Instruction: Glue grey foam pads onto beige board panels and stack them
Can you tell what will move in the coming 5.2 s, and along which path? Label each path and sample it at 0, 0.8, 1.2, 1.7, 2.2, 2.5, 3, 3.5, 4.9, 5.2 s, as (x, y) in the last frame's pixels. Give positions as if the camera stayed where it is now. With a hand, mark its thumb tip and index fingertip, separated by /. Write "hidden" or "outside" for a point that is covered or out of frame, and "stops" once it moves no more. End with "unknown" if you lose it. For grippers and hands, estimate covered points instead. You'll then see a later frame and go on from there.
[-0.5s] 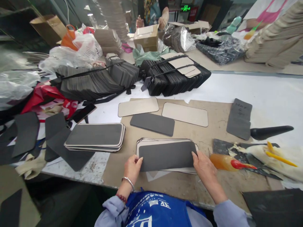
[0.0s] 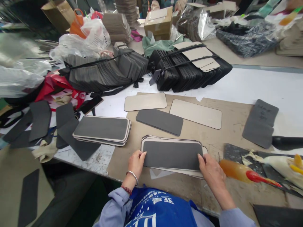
grey foam pad: (172, 155) (169, 154) (170, 153) (171, 152) (165, 153) (168, 154) (170, 155) (167, 156) (171, 162) (142, 141)
beige board panel: (172, 154) (172, 154) (172, 154) (172, 154) (172, 154) (172, 154) (172, 154) (167, 156) (169, 163) (138, 142)
left hand: (145, 152)/(143, 159) (144, 152)/(143, 158) (145, 152)/(142, 158) (140, 153)/(141, 153) (140, 151)/(139, 153) (150, 151)/(149, 143) (160, 154)/(158, 141) (139, 148)/(138, 148) (131, 152)/(132, 152) (93, 137)/(97, 138)
right hand: (200, 156)/(202, 163) (199, 155)/(202, 162) (203, 156)/(205, 161) (201, 158)/(203, 161) (185, 152)/(192, 142) (180, 152)/(185, 141) (181, 151)/(186, 140) (202, 160)/(200, 161) unknown

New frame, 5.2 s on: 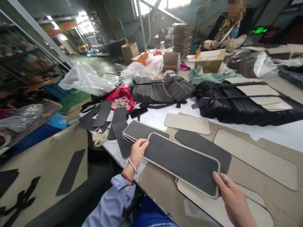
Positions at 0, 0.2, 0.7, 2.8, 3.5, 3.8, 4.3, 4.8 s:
grey foam pad: (181, 162) (151, 136) (146, 136) stops
beige board panel: (181, 162) (151, 136) (146, 136) stops
beige board panel: (253, 158) (253, 158) (253, 158) outside (228, 195) (223, 197) (223, 196) (223, 195)
left hand: (150, 142)/(149, 143) (131, 123)/(130, 125) (130, 123)/(129, 125) (202, 170)/(196, 166) (187, 172)/(184, 165) (184, 175)/(184, 171) (184, 176)/(183, 174) (179, 169)/(178, 167)

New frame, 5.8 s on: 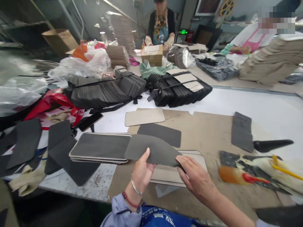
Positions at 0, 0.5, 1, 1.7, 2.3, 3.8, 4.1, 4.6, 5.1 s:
grey foam pad: (154, 150) (170, 186) (178, 170) (176, 168) (179, 168) (176, 167) stops
left hand: (149, 148)/(151, 146) (147, 179)/(144, 174) (149, 165)/(147, 173) (152, 164)/(150, 171) (152, 165)/(150, 171) (151, 165)/(149, 171) (151, 165)/(149, 171) (151, 165)/(148, 171) (166, 164)/(163, 153)
right hand: (182, 168)/(178, 159) (203, 196)/(195, 190) (205, 174)/(209, 180) (204, 169)/(208, 177) (204, 169)/(207, 177) (203, 169)/(205, 175) (203, 169)/(206, 176) (205, 168)/(210, 170) (173, 167)/(175, 154)

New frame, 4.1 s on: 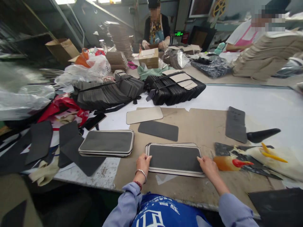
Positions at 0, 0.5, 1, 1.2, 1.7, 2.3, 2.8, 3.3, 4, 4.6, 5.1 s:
beige board panel: (174, 158) (174, 158) (174, 158) (174, 158) (174, 158) (172, 158) (167, 157) (168, 158) (104, 141) (108, 141) (108, 141)
grey foam pad: (174, 158) (173, 157) (174, 157) (174, 157) (176, 157) (172, 158) (167, 157) (168, 158) (105, 141) (108, 141) (108, 141)
left hand: (150, 156)/(148, 161) (150, 156)/(148, 161) (164, 154)/(162, 145) (165, 155)/(162, 145) (164, 153)/(161, 144) (143, 159)/(144, 155) (140, 157)/(140, 157) (143, 155)/(144, 156) (77, 141)/(80, 142) (138, 166)/(138, 162) (145, 161)/(143, 156)
right hand: (198, 157)/(200, 164) (199, 157)/(204, 158) (170, 157)/(172, 146) (176, 157)/(178, 145) (193, 152)/(199, 145) (196, 158)/(197, 155) (194, 157)/(192, 152) (191, 159)/(188, 159) (128, 136)/(130, 140) (177, 149)/(177, 151) (166, 130)/(168, 127)

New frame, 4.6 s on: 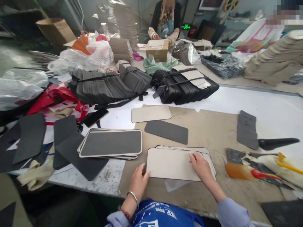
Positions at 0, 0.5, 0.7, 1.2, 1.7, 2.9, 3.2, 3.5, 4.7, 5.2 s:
beige board panel: (151, 113) (151, 113) (151, 113) (153, 113) (159, 99) (185, 163) (185, 163) stops
grey foam pad: (166, 131) (166, 131) (166, 131) (166, 131) (166, 131) (166, 131) (166, 131) (167, 128) (178, 147) (188, 175)
left hand: (148, 172)/(147, 166) (155, 166)/(152, 160) (159, 153)/(156, 148) (162, 139)/(160, 134) (151, 136)/(162, 133) (157, 164)/(156, 171) (154, 163)/(154, 169) (154, 160)/(156, 161) (182, 153)/(178, 150) (160, 167)/(158, 167)
right hand: (191, 154)/(190, 157) (177, 132)/(179, 129) (170, 127)/(173, 123) (170, 117)/(173, 119) (169, 102)/(171, 103) (218, 173)/(220, 177) (196, 147)/(195, 147) (183, 138)/(183, 138) (206, 172)/(201, 167) (220, 185)/(222, 193)

